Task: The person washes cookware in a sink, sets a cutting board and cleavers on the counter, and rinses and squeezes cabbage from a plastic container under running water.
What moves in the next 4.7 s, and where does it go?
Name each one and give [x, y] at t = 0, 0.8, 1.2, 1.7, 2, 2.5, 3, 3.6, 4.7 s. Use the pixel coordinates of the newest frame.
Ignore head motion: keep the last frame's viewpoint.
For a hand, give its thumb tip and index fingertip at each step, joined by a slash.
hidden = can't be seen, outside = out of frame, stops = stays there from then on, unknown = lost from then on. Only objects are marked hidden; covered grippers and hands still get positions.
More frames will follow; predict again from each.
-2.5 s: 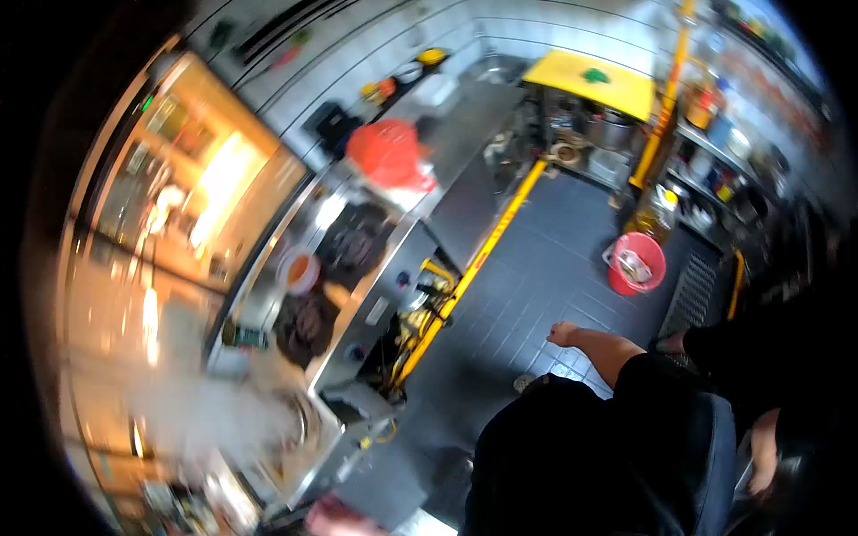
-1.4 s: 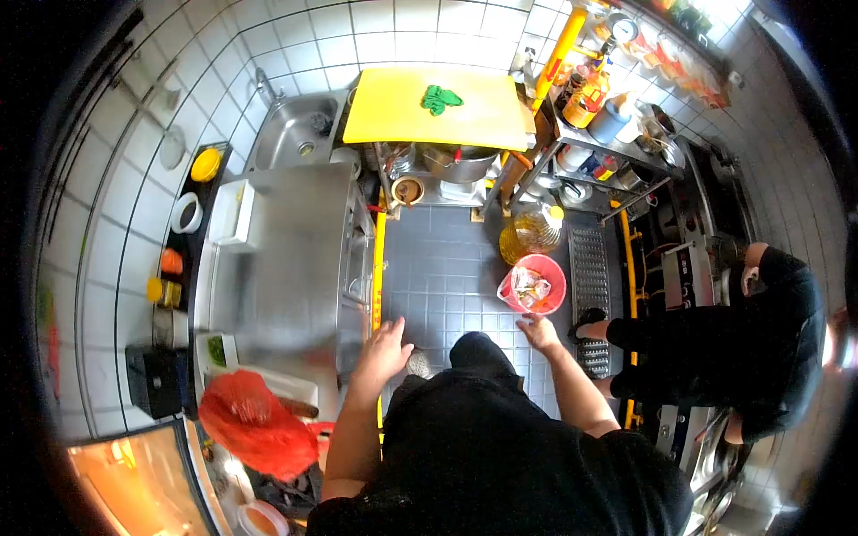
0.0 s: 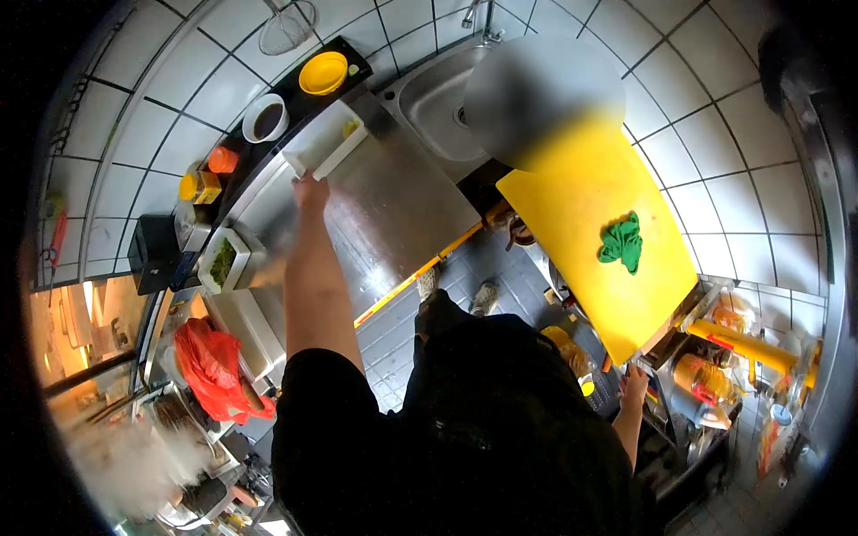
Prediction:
yellow cutting board: [599, 241] [599, 241] [598, 237] [609, 238] [609, 237] [574, 245] [432, 224] [386, 209] [384, 200]
green cloth: [621, 243] [621, 243] [621, 243] [621, 243] [621, 243] [621, 243] [621, 243] [621, 243] [362, 200]
small white tub with yellow scraps: [326, 141] [279, 254] [277, 303] [277, 300] [277, 300] [277, 300] [277, 300] [267, 303] [287, 272]
left hand: [322, 177]/[307, 170] [293, 292]/[292, 298] [328, 316]/[298, 316] [533, 180]/[516, 159] [553, 154]/[524, 166] [450, 215]/[439, 227] [336, 313]/[342, 321] [291, 321]/[292, 326] [299, 310]/[301, 311]
right hand: [629, 360]/[628, 361] [624, 339]/[617, 342] [629, 339]/[629, 339] [635, 342]/[629, 339] [650, 343]/[637, 337] [669, 340]/[657, 337] [561, 195]/[572, 210] [481, 165]/[504, 173] [380, 223]/[371, 202]

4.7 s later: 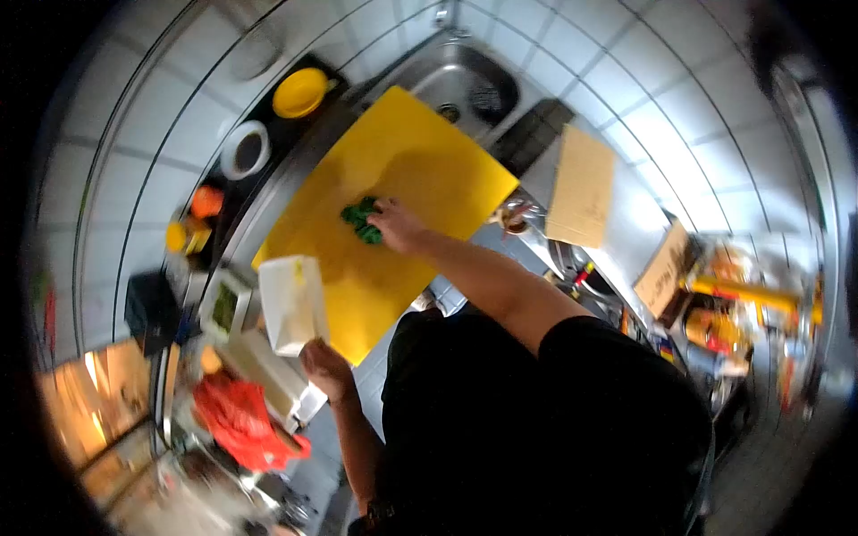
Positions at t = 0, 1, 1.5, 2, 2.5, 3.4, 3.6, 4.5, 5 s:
yellow cutting board: [382, 214] [382, 214] [360, 222] [339, 230] [344, 224] stops
green cloth: [362, 218] [621, 230] stops
small white tub with yellow scraps: [294, 304] [306, 265] [306, 265] [306, 265] [285, 265] [266, 220] [266, 220] [282, 307] [263, 312]
white tub of chopped greens: [224, 307] [224, 307] [224, 307] [224, 307] [224, 307] [225, 292] [234, 274] stops
left hand: [321, 343]/[323, 343] [365, 307]/[333, 298] [379, 322]/[350, 309] [348, 328]/[320, 315] [290, 307]/[276, 306] [245, 283]/[247, 282] [264, 265]/[251, 256] [297, 329]/[297, 330] [279, 345]/[252, 344]
right hand: [383, 238]/[370, 219] [505, 220]/[495, 178] [473, 206]/[455, 175] [438, 215]/[422, 185] [415, 209]/[407, 182] [446, 216]/[448, 192] [434, 212]/[435, 186] [483, 220]/[479, 201] [437, 218]/[432, 194]

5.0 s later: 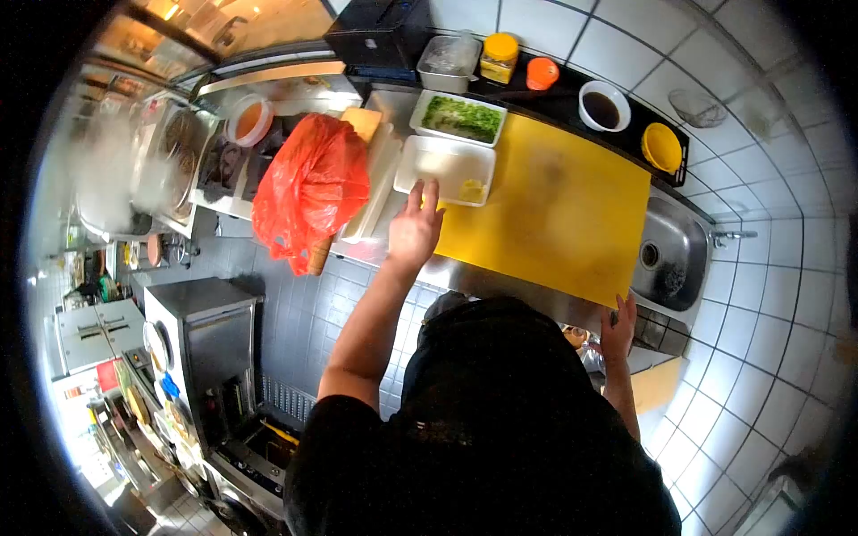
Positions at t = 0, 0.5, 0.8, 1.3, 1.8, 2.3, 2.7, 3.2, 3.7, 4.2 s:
red plastic bag: [312, 186] [321, 174] [304, 158] [411, 137] [678, 384] [633, 424] [643, 416] stops
steel cleaver with wooden handle: [359, 129] [359, 129] [359, 129] [359, 129] [359, 129] [359, 129] [359, 129] [352, 166] [538, 226] [536, 212]
left hand: [438, 211]/[429, 181] [338, 199]/[298, 151] [274, 159]/[274, 140] [421, 129]/[436, 107] [637, 406]/[668, 404] [628, 337]/[645, 324] [459, 248]/[460, 221] [344, 248]/[337, 213] [481, 266]/[499, 248] [498, 313]/[515, 293]
right hand: [604, 309]/[618, 296] [570, 272]/[582, 251] [578, 274]/[592, 254] [592, 289]/[600, 266] [661, 396]/[670, 386] [643, 430]/[652, 433] [675, 371]/[698, 372] [625, 264]/[649, 245] [624, 320]/[651, 301] [538, 433]/[566, 427]

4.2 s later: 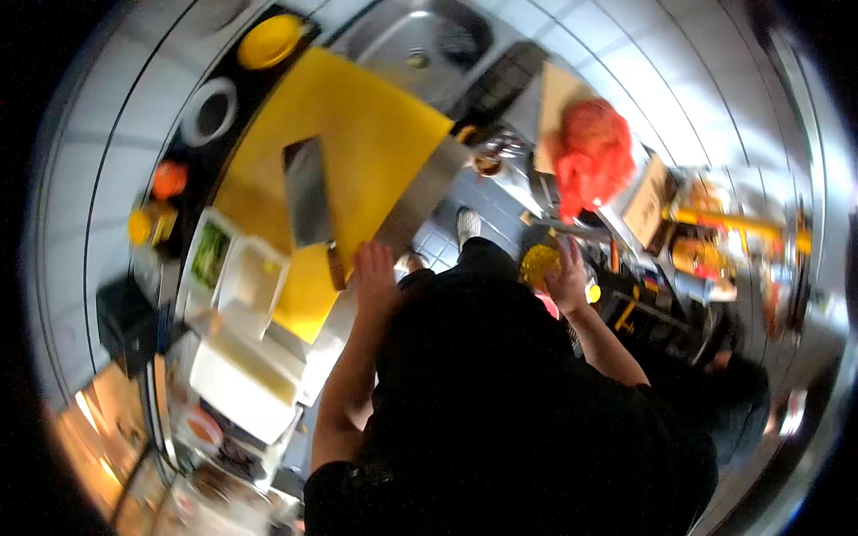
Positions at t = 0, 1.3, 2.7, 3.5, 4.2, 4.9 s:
dark cleaver with wooden handle: hidden hidden hidden [465, 272] [225, 322] [235, 347]
left hand: [400, 273]/[384, 248] [420, 259]/[411, 255] [374, 208]/[367, 201] [464, 326]/[448, 324] [295, 333]/[264, 335] [285, 438]/[286, 439]
right hand: [551, 270]/[558, 238] [566, 379]/[568, 374] [544, 394]/[545, 398] [565, 345]/[557, 343] [504, 269]/[501, 253] [312, 263]/[308, 253]

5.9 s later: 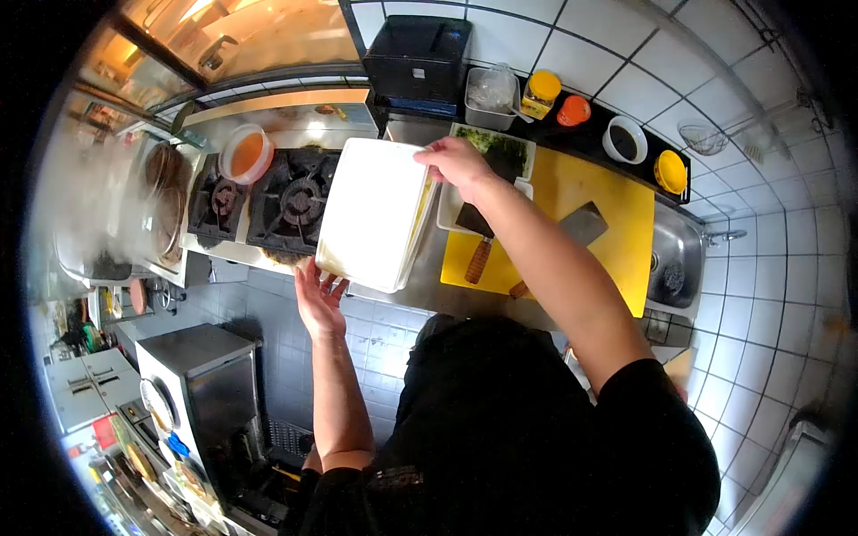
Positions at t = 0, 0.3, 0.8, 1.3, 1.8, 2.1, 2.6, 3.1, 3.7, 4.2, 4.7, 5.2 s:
white plastic lid: [374, 213] [415, 190] [522, 200] [515, 199] stops
white plastic container of cabbage: [379, 220] [357, 249] [376, 219] [377, 220] [375, 221] [410, 218] [610, 255] [662, 274] [657, 263] [651, 259] stops
left hand: [295, 271]/[315, 257] [312, 267]/[329, 261] [339, 263]/[347, 260] [351, 269]/[358, 256] [348, 273]/[355, 257] [373, 280]/[377, 258] [592, 279]/[594, 273] [660, 286]/[658, 276] [681, 267]/[670, 257] [682, 262]/[670, 251] [682, 265]/[669, 244] [684, 260]/[671, 241]
right hand: [416, 163]/[424, 160] [499, 164]/[504, 163] [573, 237]/[573, 237] [473, 216]/[473, 218] [421, 211]/[430, 213] [480, 227]/[486, 231] [675, 280]/[672, 284] [709, 281]/[715, 282] [688, 246]/[691, 249] [680, 245]/[677, 247] stops

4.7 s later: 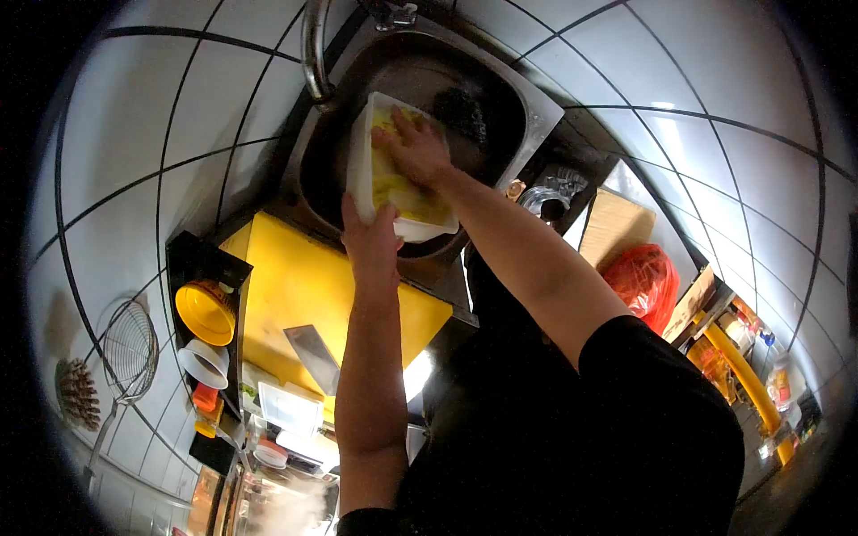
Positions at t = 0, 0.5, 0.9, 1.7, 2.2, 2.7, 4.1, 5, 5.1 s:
left hand: [390, 210]/[351, 195] [383, 197]/[347, 185] [373, 192]/[341, 179] [376, 178]/[345, 166] [379, 181]/[345, 167] [382, 185]/[347, 167] [383, 189]/[347, 169] stops
right hand: [377, 137]/[397, 112] [376, 136]/[389, 116] [384, 143]/[374, 126] [370, 131]/[396, 112] [373, 134]/[396, 114] stops

